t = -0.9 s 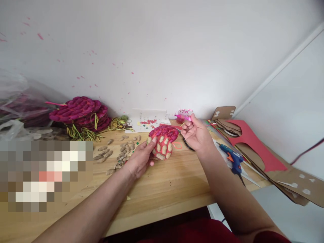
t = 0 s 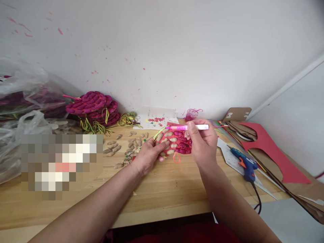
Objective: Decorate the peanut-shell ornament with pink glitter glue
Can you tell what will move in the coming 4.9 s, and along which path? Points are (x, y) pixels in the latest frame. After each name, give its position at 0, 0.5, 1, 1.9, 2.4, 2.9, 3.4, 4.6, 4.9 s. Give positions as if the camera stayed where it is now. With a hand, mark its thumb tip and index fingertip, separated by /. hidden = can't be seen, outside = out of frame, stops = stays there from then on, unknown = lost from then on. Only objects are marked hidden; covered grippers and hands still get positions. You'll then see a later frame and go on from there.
pink peanut-shell ornament: (175, 142) (173, 142) (171, 143) (167, 139) stops
pink and white glitter glue pen: (188, 127) (192, 130) (188, 132) (188, 132) (185, 134) (188, 130) (185, 133) (183, 138) (183, 138)
left hand: (172, 141)/(167, 143) (171, 141)/(160, 144) (169, 145)/(162, 145) (168, 143)/(169, 146) (171, 143)/(171, 145) (169, 142)/(172, 141) (170, 142)/(170, 143) (168, 142)/(168, 146) (168, 142)/(168, 146)
right hand: (190, 122)/(190, 126) (191, 126)/(192, 129) (186, 131)/(188, 131) (187, 132)/(188, 132) (185, 134)/(184, 134) (189, 128)/(190, 130) (186, 131)/(186, 132) (181, 140)/(181, 138) (180, 140)/(181, 138)

